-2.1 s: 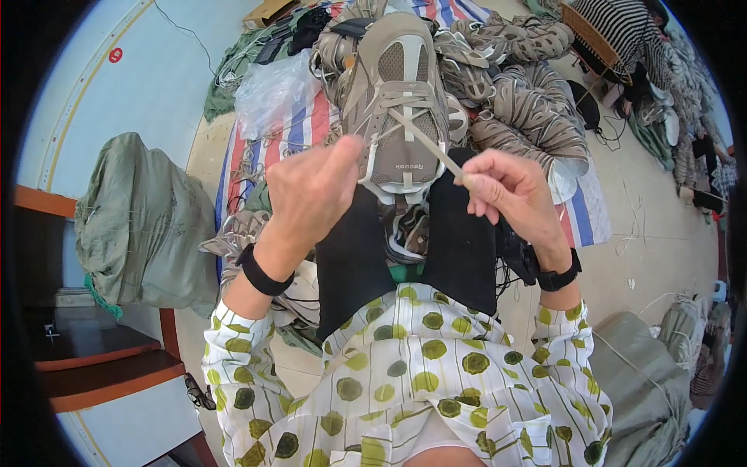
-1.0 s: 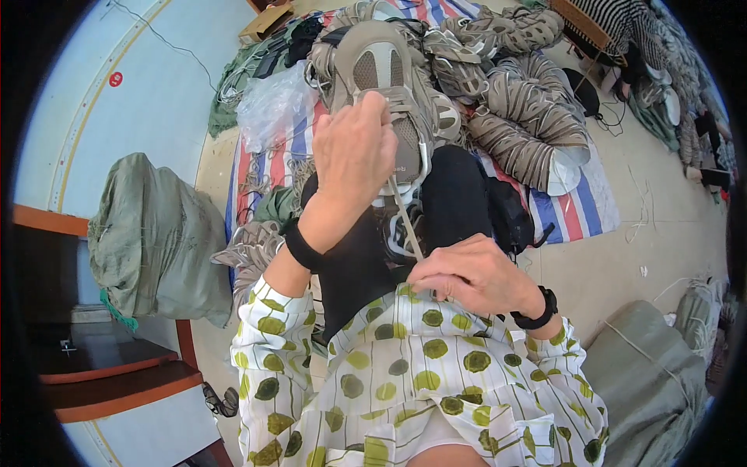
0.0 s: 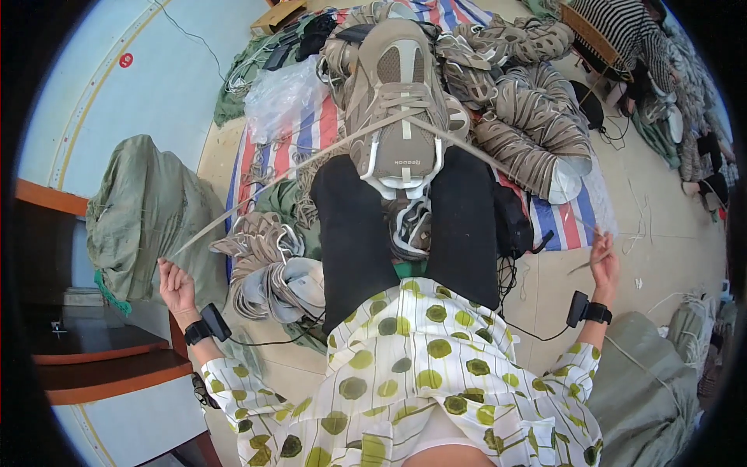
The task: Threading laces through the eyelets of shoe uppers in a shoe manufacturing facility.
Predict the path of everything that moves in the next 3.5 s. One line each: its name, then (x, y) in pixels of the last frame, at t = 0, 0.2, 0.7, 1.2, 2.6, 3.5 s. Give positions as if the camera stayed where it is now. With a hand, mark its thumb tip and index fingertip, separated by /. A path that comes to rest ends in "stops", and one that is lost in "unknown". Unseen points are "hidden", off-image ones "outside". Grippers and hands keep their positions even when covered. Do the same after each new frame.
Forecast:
flat taupe shoelace: (404, 114) (405, 112) (403, 117) (402, 117) (409, 104) (409, 89)
left hand: (158, 267)/(157, 260) (159, 287)/(159, 280) (286, 164)/(291, 157) (357, 123)/(357, 117) (380, 137)/(391, 123) outside
right hand: (611, 239)/(606, 227) (625, 255)/(622, 247) (490, 147)/(482, 147) (447, 119)/(444, 131) (446, 133)/(442, 122) outside

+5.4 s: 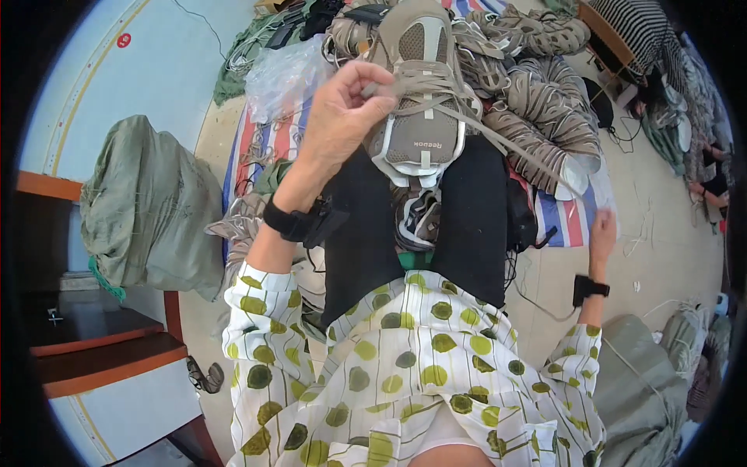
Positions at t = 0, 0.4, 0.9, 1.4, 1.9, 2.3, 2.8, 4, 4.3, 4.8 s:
taupe Reebok shoe upper: (420, 91) (420, 91) (420, 91) (404, 91) (424, 92) stops
flat taupe shoelace: (430, 100) (422, 104) (421, 101) (389, 109) (427, 98) (426, 103) (425, 104) (427, 104) (432, 104) (434, 104)
left hand: (393, 101)/(390, 83) (320, 167)/(333, 168) (207, 250)/(207, 252) (288, 183)/(290, 176) (399, 94)/(400, 83) (376, 111)/(368, 112) (390, 73)/(390, 68) (398, 147)/(392, 134) (397, 154)/(393, 155) (405, 161)/(407, 160)
right hand: (598, 213)/(603, 207) (520, 160)/(519, 149) (471, 96)/(472, 90) (416, 104)/(401, 87) (438, 68)/(419, 47) (456, 122)/(459, 115) (474, 154)/(481, 155) (451, 94)/(451, 103) (466, 109)/(466, 96) (474, 116)/(484, 114)

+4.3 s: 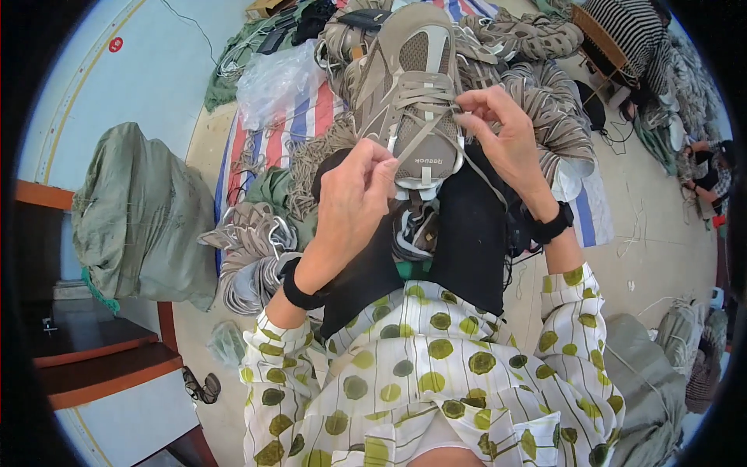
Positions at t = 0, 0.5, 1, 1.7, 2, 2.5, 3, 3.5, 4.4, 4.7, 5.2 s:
left hand: (392, 165)/(387, 166) (400, 172)/(402, 171) (290, 169)/(294, 170) (360, 151)/(365, 159) (392, 167)/(370, 148) (285, 151)/(296, 141) (165, 258)/(164, 251) (293, 144)/(298, 137) (397, 115)/(400, 112) (403, 139)/(395, 116) (382, 118)/(385, 106)
right hand: (462, 116)/(462, 103) (471, 124)/(481, 122) (469, 135)/(473, 143) (478, 129)/(479, 126) (480, 148)/(477, 140) (561, 124)/(553, 108) (601, 214)/(602, 206) (489, 132)/(482, 139) (459, 113)/(463, 117) (462, 144)/(479, 118) (460, 137)/(464, 121)

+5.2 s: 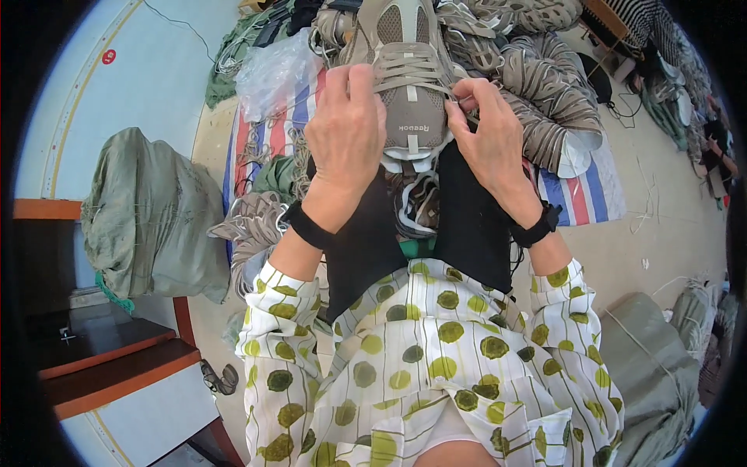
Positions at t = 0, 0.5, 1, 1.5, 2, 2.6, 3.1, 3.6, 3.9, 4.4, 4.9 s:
flat taupe shoelace: (411, 77) (417, 73) (430, 78) (426, 79) (400, 78) (395, 79) (383, 77) (389, 69) (408, 69) (419, 75) (418, 80)
left hand: (371, 95)/(372, 83) (367, 97)/(375, 86) (383, 112)/(390, 103) (380, 103)/(390, 92) (406, 174)/(415, 166) (396, 159)/(396, 154) (380, 145)/(389, 138) (384, 99)/(381, 97) (398, 84)/(398, 79) (398, 91)/(394, 71) (398, 99)/(396, 80)
right hand: (455, 110)/(457, 92) (455, 107)/(449, 96) (437, 121)/(442, 112) (445, 100)/(440, 95) (429, 89)/(429, 88) (429, 95)/(420, 86) (410, 101)/(407, 93) (386, 48)/(393, 52) (403, 49)/(406, 54) (440, 98)/(438, 92) (455, 92)/(460, 87)

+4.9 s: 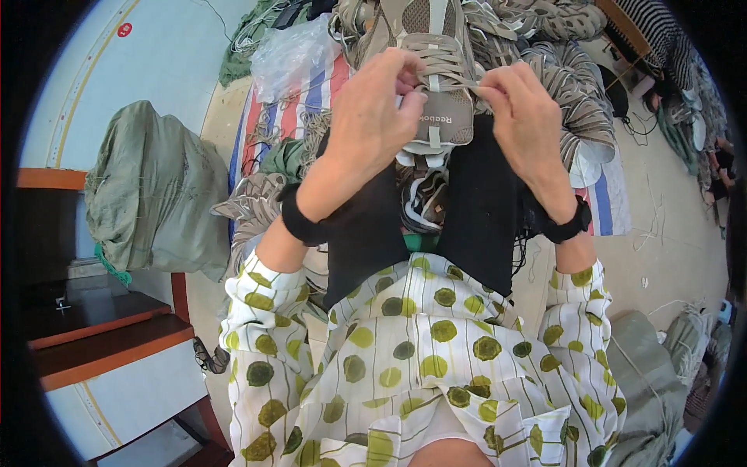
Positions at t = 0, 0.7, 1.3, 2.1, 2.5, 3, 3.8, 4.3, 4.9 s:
flat taupe shoelace: (441, 72) (435, 82) (444, 82) (444, 73) (444, 73) (444, 73) (436, 55) (436, 67) (426, 72)
left hand: (416, 90)/(416, 71) (356, 187)/(362, 178) (413, 78)/(406, 71) (415, 112)/(412, 82) (434, 150)/(459, 129) (430, 149)/(442, 116) (407, 74)/(406, 70) (416, 101)/(399, 81) (337, 99)/(335, 91)
right hand: (474, 90)/(481, 85) (564, 150)/(564, 149) (546, 165)/(545, 166) (577, 210)/(578, 202) (459, 149)/(482, 103) (480, 132)/(478, 115) (456, 100)/(461, 92) (490, 99)/(492, 106) (500, 92)/(503, 86)

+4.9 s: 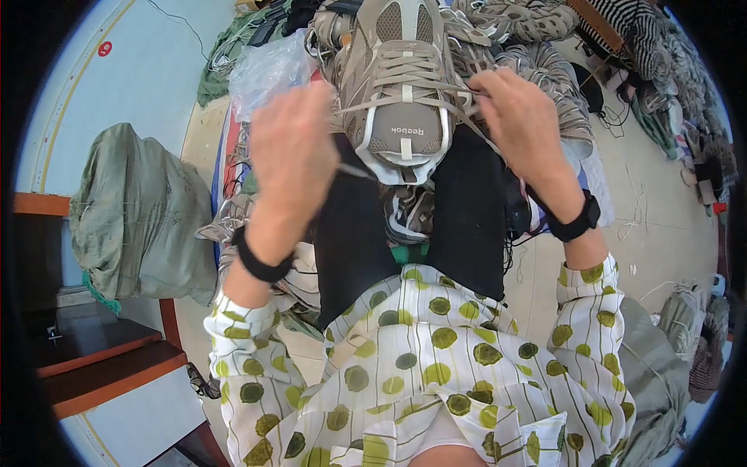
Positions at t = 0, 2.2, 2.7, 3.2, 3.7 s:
left hand: (320, 116)/(318, 108) (376, 103)/(376, 94) (393, 104)/(380, 104) (402, 100)/(391, 116) (373, 125)/(385, 116)
right hand: (478, 100)/(480, 94) (431, 103)/(433, 94) (437, 101)/(436, 91) (447, 97)/(443, 87) (449, 119)/(430, 101)

